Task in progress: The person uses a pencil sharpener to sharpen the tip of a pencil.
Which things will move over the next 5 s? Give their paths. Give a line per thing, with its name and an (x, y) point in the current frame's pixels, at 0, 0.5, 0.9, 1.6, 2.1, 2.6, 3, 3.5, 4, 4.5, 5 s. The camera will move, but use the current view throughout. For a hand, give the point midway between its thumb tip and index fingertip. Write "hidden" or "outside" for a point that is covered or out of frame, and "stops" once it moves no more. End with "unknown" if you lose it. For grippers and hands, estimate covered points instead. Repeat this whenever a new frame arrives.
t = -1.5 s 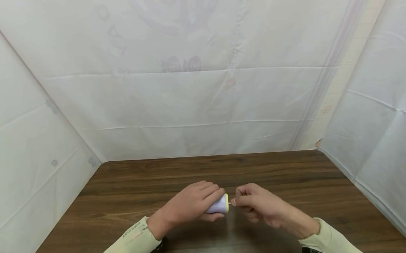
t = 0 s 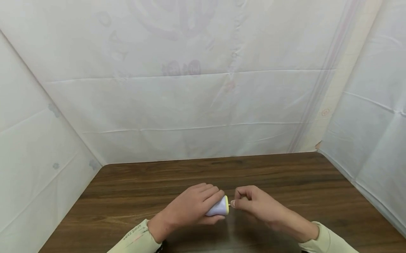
lavender pencil sharpener with yellow cap: (218, 207) (213, 205) (214, 209) (214, 210) (212, 206) (214, 211) (218, 214) (214, 206) (213, 209) (219, 214) (210, 203)
right hand: (232, 210) (228, 204) (230, 214) (227, 214) (225, 205) (229, 217) (234, 218) (226, 206) (229, 212) (235, 215) (225, 206)

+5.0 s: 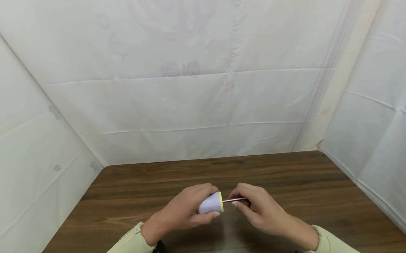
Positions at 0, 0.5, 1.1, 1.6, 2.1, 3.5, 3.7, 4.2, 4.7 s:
lavender pencil sharpener with yellow cap: (211, 203) (213, 211) (215, 212) (211, 204) (214, 209) (213, 206) (214, 209) (219, 213) (212, 203)
red striped pencil: (234, 200) (234, 213) (234, 210) (232, 201) (234, 209) (233, 205) (234, 209) (236, 209) (233, 199)
left hand: (215, 205) (217, 215) (217, 213) (216, 206) (218, 211) (217, 209) (218, 212) (220, 213) (215, 204)
right hand: (225, 205) (231, 213) (231, 219) (224, 206) (229, 212) (229, 204) (229, 210) (233, 216) (224, 205)

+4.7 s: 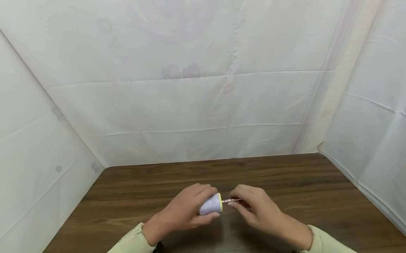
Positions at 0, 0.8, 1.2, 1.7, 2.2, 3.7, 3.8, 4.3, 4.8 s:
lavender pencil sharpener with yellow cap: (211, 204) (214, 211) (218, 219) (211, 209) (213, 215) (210, 211) (211, 212) (216, 218) (212, 212)
red striped pencil: (232, 200) (233, 210) (235, 216) (231, 205) (232, 214) (230, 209) (230, 210) (234, 215) (233, 206)
left hand: (215, 206) (218, 214) (219, 219) (216, 211) (217, 218) (214, 213) (215, 215) (219, 220) (215, 212)
right hand: (223, 206) (226, 215) (232, 221) (223, 209) (226, 215) (223, 210) (224, 211) (227, 220) (223, 211)

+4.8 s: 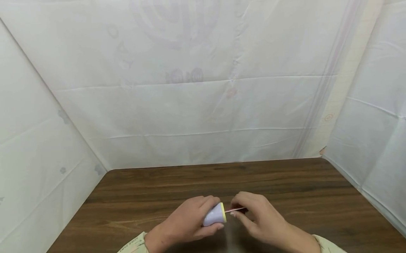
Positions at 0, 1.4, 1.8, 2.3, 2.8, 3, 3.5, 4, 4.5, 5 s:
lavender pencil sharpener with yellow cap: (214, 215) (215, 218) (214, 216) (217, 221) (217, 220) (213, 212) (215, 219) (220, 224) (216, 216) (216, 217)
red striped pencil: (235, 209) (238, 214) (234, 213) (236, 218) (238, 216) (235, 207) (235, 218) (237, 220) (239, 210) (236, 217)
left hand: (217, 215) (219, 220) (219, 218) (219, 223) (219, 221) (217, 214) (220, 221) (222, 226) (220, 218) (221, 222)
right hand: (225, 214) (227, 219) (229, 217) (233, 225) (229, 224) (224, 212) (229, 219) (233, 226) (227, 218) (229, 219)

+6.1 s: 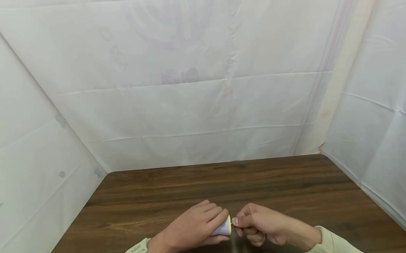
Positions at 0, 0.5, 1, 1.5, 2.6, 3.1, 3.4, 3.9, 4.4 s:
lavender pencil sharpener with yellow cap: (221, 228) (214, 216) (215, 224) (215, 227) (214, 224) (212, 229) (212, 231) (216, 238) (219, 239)
red striped pencil: (238, 223) (236, 210) (233, 224) (236, 223) (235, 219) (231, 227) (231, 230) (233, 235) (235, 235)
left hand: (224, 230) (219, 217) (220, 227) (220, 227) (219, 225) (218, 230) (218, 234) (222, 239) (221, 238)
right hand: (234, 231) (225, 216) (230, 225) (228, 229) (223, 224) (226, 226) (227, 231) (228, 239) (229, 241)

